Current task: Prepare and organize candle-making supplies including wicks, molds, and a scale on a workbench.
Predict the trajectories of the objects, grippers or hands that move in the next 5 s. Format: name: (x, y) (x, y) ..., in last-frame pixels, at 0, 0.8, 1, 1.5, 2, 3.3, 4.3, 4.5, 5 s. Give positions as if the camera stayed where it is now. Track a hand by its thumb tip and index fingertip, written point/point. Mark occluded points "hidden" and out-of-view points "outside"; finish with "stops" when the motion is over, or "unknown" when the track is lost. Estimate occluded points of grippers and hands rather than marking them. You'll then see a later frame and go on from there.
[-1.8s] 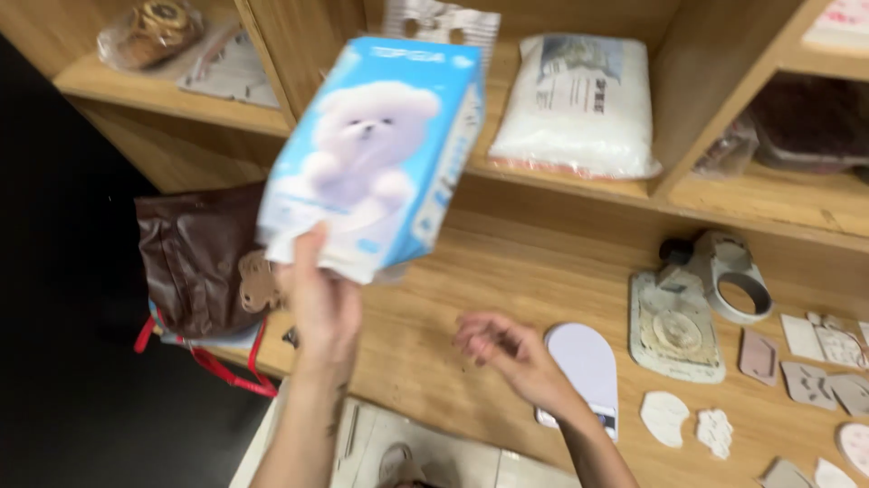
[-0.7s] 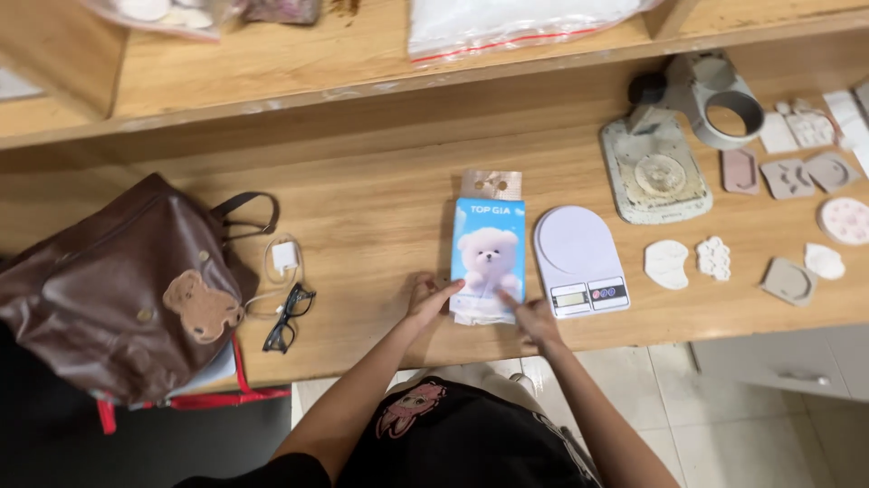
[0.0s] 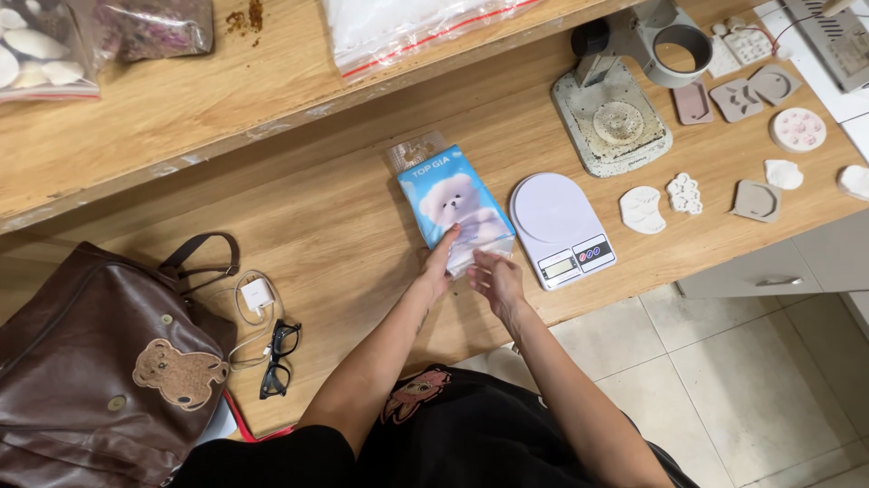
blue tissue pack with bear print: (454, 206) (444, 199) (440, 201) (534, 228) hidden hidden hidden hidden hidden
white tissue sheet: hidden (487, 264) (533, 274) (710, 361) outside outside hidden hidden hidden
left hand: (463, 224)/(437, 245) (453, 211)/(433, 231) (446, 215)/(420, 228) (682, 285)/(689, 271) outside outside outside outside outside
right hand: (474, 255)/(476, 254) (517, 273)/(517, 270) (590, 283)/(585, 272) (760, 332)/(775, 335) outside outside outside outside outside

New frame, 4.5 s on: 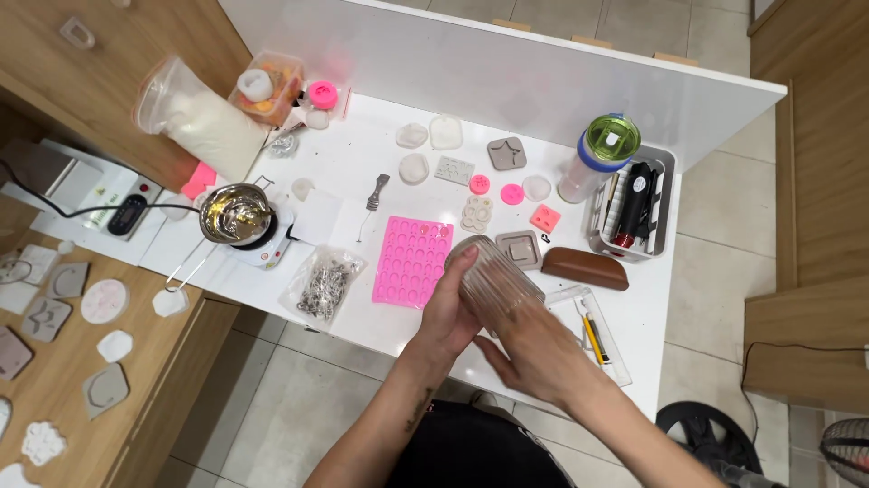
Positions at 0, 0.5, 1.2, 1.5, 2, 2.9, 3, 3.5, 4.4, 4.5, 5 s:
white tissue sheet: hidden hidden hidden hidden hidden hidden hidden (515, 363) (469, 359) (468, 371) (465, 343)
ribbed glass jar: (497, 285) (469, 265) (415, 226) (476, 218) (447, 217) (438, 291) (439, 294) (451, 309) (490, 290) stops
left hand: (467, 242)/(486, 247) (454, 241)/(474, 224) (399, 221)/(441, 151) (440, 207)/(458, 181) (424, 227)/(448, 159) (442, 352)/(440, 256) (441, 345)/(443, 266) (462, 339)/(446, 292) (465, 335)/(454, 307) (462, 352)/(457, 334) (462, 330)/(460, 323)
right hand: (481, 335)/(491, 318) (468, 347)/(483, 349) (446, 329)/(427, 210) (461, 278)/(458, 223) (454, 277)/(457, 216) (434, 324)/(437, 321) (431, 327)/(433, 324) (519, 338)/(511, 327) (478, 357)/(476, 349) (470, 360)/(467, 349) (576, 325)/(572, 309)

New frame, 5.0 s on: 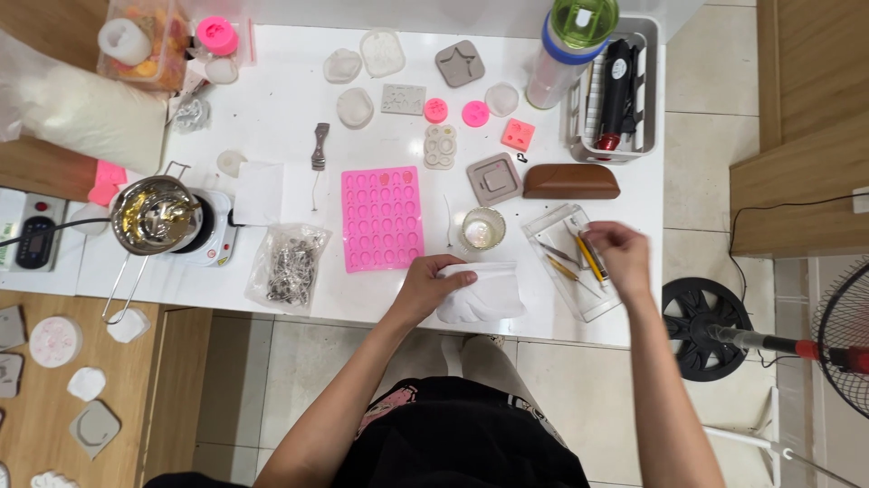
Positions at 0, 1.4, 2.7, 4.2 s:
white tissue sheet: (482, 291) (734, 133) (592, 229) (592, 229)
brown glasses case: (570, 182) (626, 163) (570, 194) (570, 194)
single candle wick with metal tab: (449, 221) (449, 221) (449, 221) (459, 189)
left hand: (478, 282)/(473, 272) (587, 199)/(584, 161) (415, 261)/(410, 253) (458, 216)/(455, 204)
right hand: (592, 242)/(587, 226) (624, 196)/(629, 181) (604, 254)/(600, 250) (477, 277)/(477, 274)

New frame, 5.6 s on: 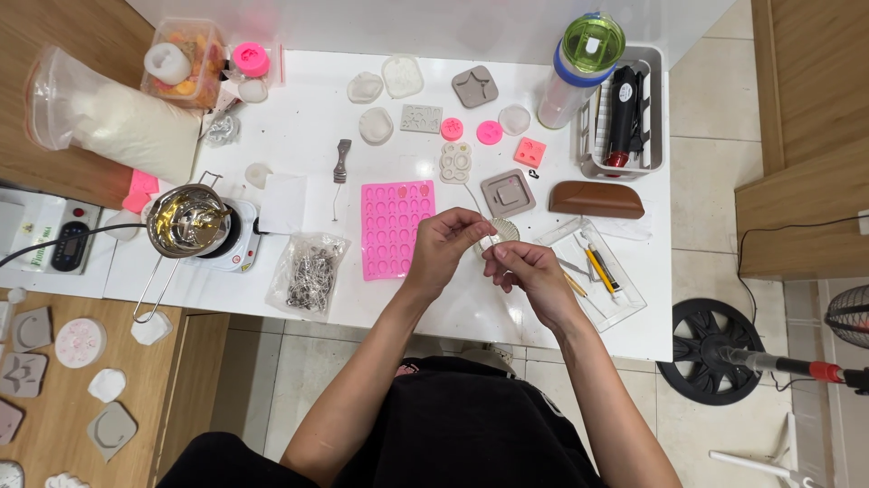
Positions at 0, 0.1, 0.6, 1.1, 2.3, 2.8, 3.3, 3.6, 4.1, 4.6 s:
single candle wick with metal tab: (479, 217) (488, 226) (518, 226) (524, 219) (548, 227) (545, 228) (545, 225) (545, 229) (538, 238) (540, 231)
left hand: (492, 227)/(490, 226) (500, 232)/(497, 229) (510, 237)/(513, 229) (497, 227)/(500, 216) (531, 239)/(531, 224) (535, 234)/(544, 226) (535, 227)/(537, 237) (535, 228)/(530, 240) (526, 238)/(519, 246) (527, 229)/(521, 241)
right hand: (497, 249)/(486, 256) (496, 254)/(495, 238) (526, 222)/(525, 215) (549, 216)/(548, 209) (565, 226)/(570, 221) (550, 233)/(548, 235) (553, 231)/(549, 243) (554, 239)/(548, 244) (549, 248)/(547, 261) (552, 236)/(545, 244)

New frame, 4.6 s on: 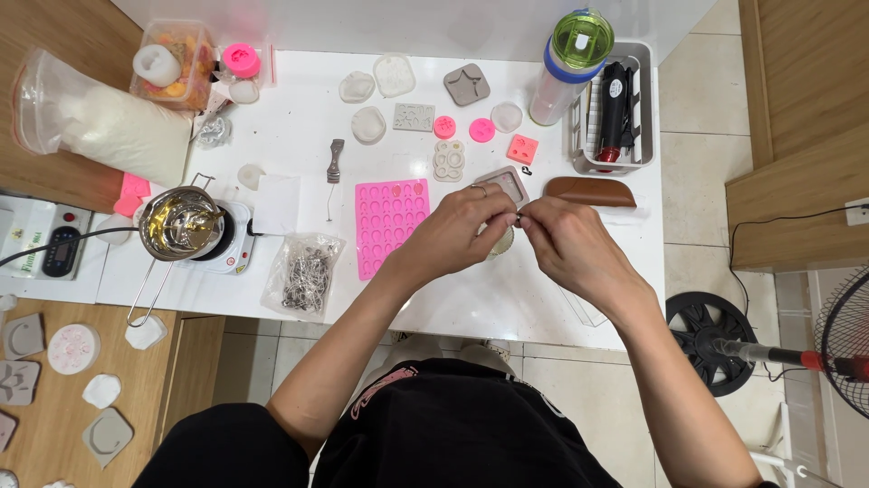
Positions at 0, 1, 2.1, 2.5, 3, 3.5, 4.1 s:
single candle wick with metal tab: (519, 220) (524, 218) (523, 232) (509, 234) stops
left hand: (508, 218)/(502, 231) (512, 227)/(513, 218) (506, 245)/(511, 241) (470, 242)/(479, 226) (462, 248)/(471, 235) stops
right hand: (533, 225)/(527, 233) (528, 230)/(529, 212) (545, 230)/(541, 227) (523, 235)/(525, 233) (513, 237)/(516, 236) (512, 238)/(516, 235) (514, 250)/(517, 224)

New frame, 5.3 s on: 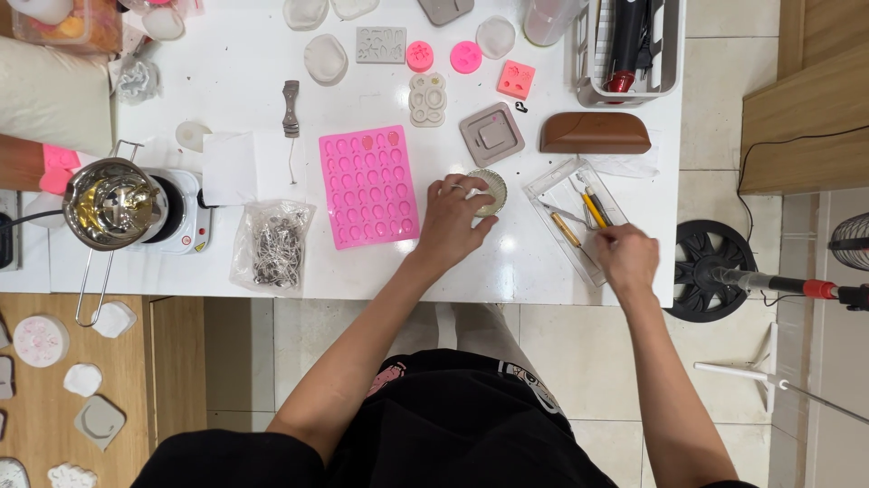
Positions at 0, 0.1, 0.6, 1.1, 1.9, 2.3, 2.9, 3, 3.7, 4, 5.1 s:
clear plastic bag of wicks: (273, 245) (273, 245) (273, 245) (273, 245) (239, 263) (252, 255) (247, 254) (254, 256) (235, 274) (226, 273) (229, 306)
left hand: (493, 219)/(493, 204) (492, 219)/(494, 206) (464, 208)/(459, 193) (260, 237)/(234, 225) (223, 244)/(239, 249) (224, 243)/(226, 225) (196, 246)/(273, 195) (231, 235)/(298, 199) (235, 242)/(273, 215) (236, 251)/(253, 228) (209, 302)/(251, 281)
right hand: (598, 240)/(600, 237) (608, 233)/(609, 231) (615, 228)/(619, 226) (455, 225)/(446, 221) (258, 242)/(259, 238) (264, 241)/(264, 240) (245, 229)/(247, 234) (234, 242)/(238, 245) (225, 278)/(231, 260) (253, 283)/(252, 259) (268, 224)/(258, 213)

